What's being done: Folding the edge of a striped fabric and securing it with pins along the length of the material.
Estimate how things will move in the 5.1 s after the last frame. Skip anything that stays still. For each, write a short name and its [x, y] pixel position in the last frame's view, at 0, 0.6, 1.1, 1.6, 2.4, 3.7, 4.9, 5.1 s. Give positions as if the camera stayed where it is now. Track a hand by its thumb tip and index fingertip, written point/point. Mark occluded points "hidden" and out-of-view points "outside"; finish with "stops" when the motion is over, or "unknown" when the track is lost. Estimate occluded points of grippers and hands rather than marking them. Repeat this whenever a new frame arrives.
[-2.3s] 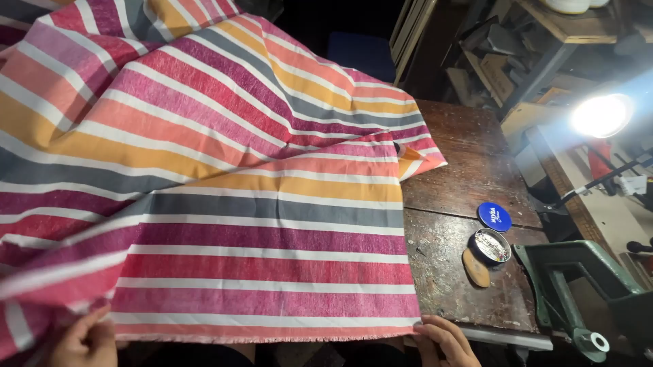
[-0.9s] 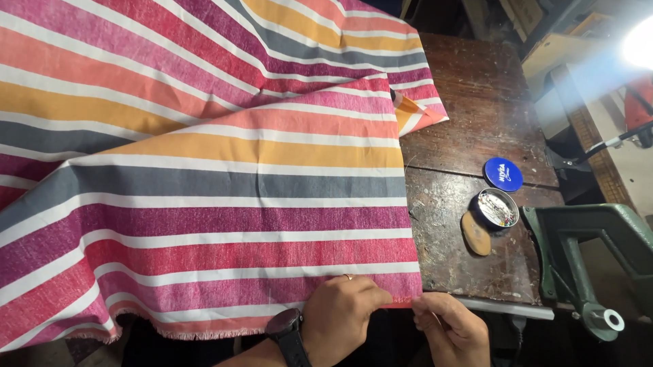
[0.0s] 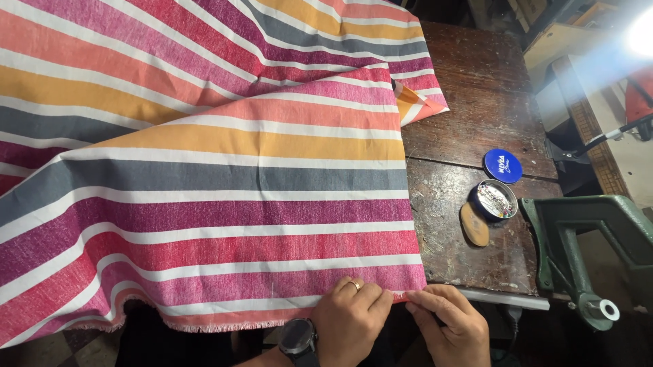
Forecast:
striped fabric: [216, 155] [217, 158] [214, 161] [211, 165] [212, 170] [205, 172] [223, 167] [226, 166]
left hand: [386, 284]/[380, 302] [379, 296]/[389, 300] [373, 297]/[392, 298] [393, 295]/[395, 298] [396, 295]/[394, 303] [299, 293]/[319, 280] [383, 306]/[388, 311] [403, 295]/[399, 308]
right hand: [409, 306]/[410, 294] [415, 307]/[411, 300] [412, 311]/[411, 295] [413, 314]/[413, 302] [413, 314]/[413, 305] [421, 312]/[422, 308] [429, 312]/[431, 303] [432, 312]/[433, 304]

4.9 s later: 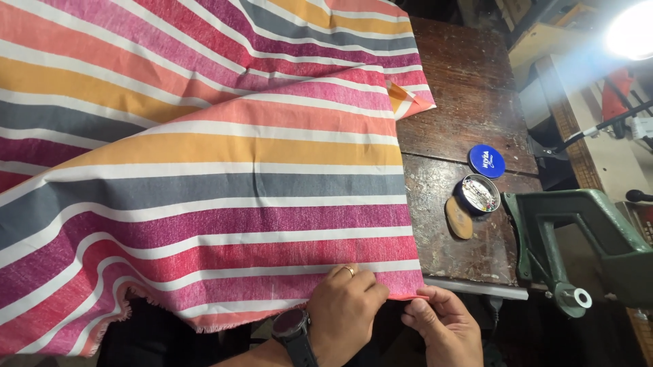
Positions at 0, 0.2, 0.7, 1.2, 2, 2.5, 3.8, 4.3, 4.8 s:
left hand: [372, 296]/[376, 301] [391, 284]/[387, 296] [391, 282]/[387, 296] [394, 281]/[392, 290] [373, 293]/[380, 299] [372, 294]/[384, 297] [400, 296]/[393, 300] [399, 344]/[392, 325] [357, 360]/[364, 345]
right hand: [416, 301]/[418, 293] [419, 301]/[420, 294] [413, 309]/[430, 284] [415, 294]/[412, 293] [422, 296]/[418, 294] [421, 293]/[420, 293] [429, 296]/[441, 285] [430, 294]/[446, 288] [433, 297]/[436, 295]

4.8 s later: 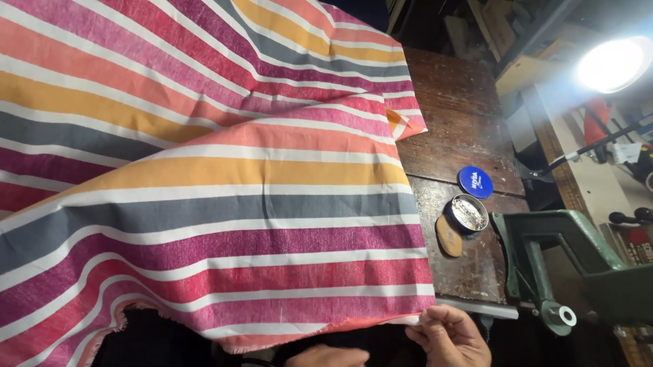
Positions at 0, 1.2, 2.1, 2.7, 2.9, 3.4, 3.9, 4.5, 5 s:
striped fabric: [214, 171] [205, 165] [210, 153] [203, 155] [176, 150] [150, 132] [164, 128] [140, 147] [163, 156]
left hand: outside/[359, 360] [362, 276]/[364, 289] [358, 267]/[347, 286] [232, 322]/[248, 307] [201, 274]/[208, 272] [161, 215]/[185, 206] [28, 206]/[29, 205] [270, 308]/[276, 301] [332, 276]/[328, 288]
right hand: [427, 314]/[430, 312] [435, 288]/[438, 281] [412, 272]/[409, 265] [398, 280]/[396, 273] [396, 276]/[396, 275] [386, 277]/[390, 274] [379, 279]/[381, 280] [381, 278]/[383, 273] [380, 280]/[381, 279]

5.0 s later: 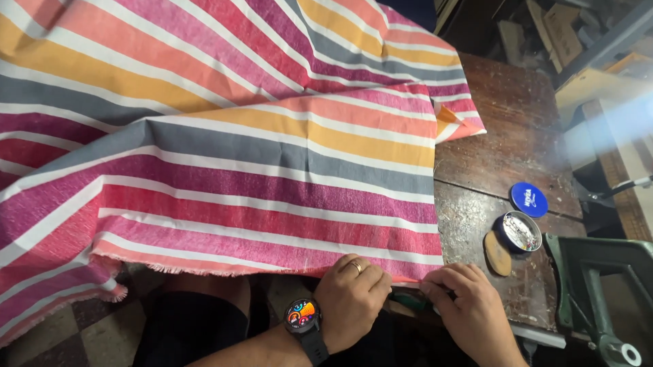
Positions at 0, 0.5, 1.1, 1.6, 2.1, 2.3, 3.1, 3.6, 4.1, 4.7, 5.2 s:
striped fabric: [230, 143] [247, 144] [250, 142] [251, 145] [253, 145] [254, 144] [257, 144] [263, 144] stops
left hand: [384, 276]/[379, 288] [392, 281]/[384, 282] [389, 276]/[377, 284] [383, 269]/[375, 283] [378, 267]/[380, 276] [358, 271]/[379, 281] [384, 282]/[389, 286] [393, 284]/[392, 284] [389, 279]/[393, 284] stops
right hand: [426, 287]/[427, 286] [420, 287]/[420, 278] [405, 281]/[400, 277] [422, 283]/[420, 282] [436, 283]/[434, 282] [435, 282]/[442, 281] [431, 280]/[453, 267] [404, 307]/[412, 282] [444, 290]/[445, 268] [438, 276]/[436, 273] [436, 286]/[433, 279]

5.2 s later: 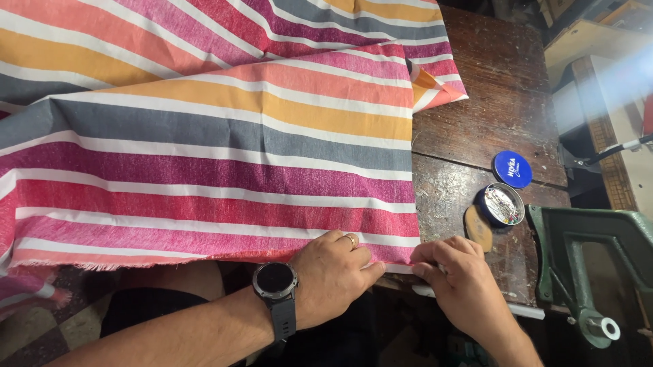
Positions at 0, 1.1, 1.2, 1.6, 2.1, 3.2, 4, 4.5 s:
striped fabric: [214, 124] [193, 123] [189, 124] [184, 125] [186, 125] [186, 126] [182, 122] [186, 117]
left hand: [362, 267]/[367, 271] [313, 266]/[330, 267] [312, 262]/[324, 271] [310, 261]/[322, 268] [335, 261]/[329, 267] [336, 252]/[334, 260] [307, 254]/[313, 263] [318, 237]/[312, 252]
right hand: [417, 269]/[414, 262] [399, 290]/[407, 268] [387, 290]/[397, 266] [357, 296]/[356, 267] [353, 293]/[356, 264] [352, 278]/[348, 262] [357, 269]/[354, 260] [383, 256]/[382, 251]

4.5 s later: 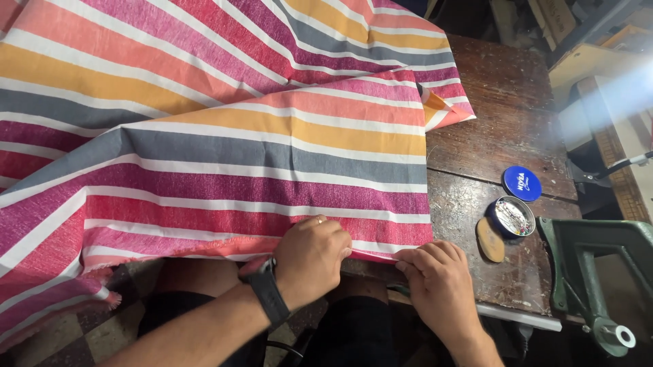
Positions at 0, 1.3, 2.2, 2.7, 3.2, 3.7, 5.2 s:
striped fabric: [227, 138] [240, 128] [250, 129] [246, 131] [280, 128] [279, 133] [269, 136]
left hand: [340, 244]/[335, 258] [421, 268]/[417, 284] [420, 261]/[417, 266] [428, 268]/[431, 274] [417, 269]/[418, 291] [413, 265]/[416, 285] [417, 263]/[419, 283]
right hand: [400, 262]/[399, 258] [433, 264]/[430, 259] [443, 265]/[446, 259] [448, 278]/[446, 275] [496, 251]/[497, 239] [511, 211]/[506, 207] [524, 203]/[520, 196]

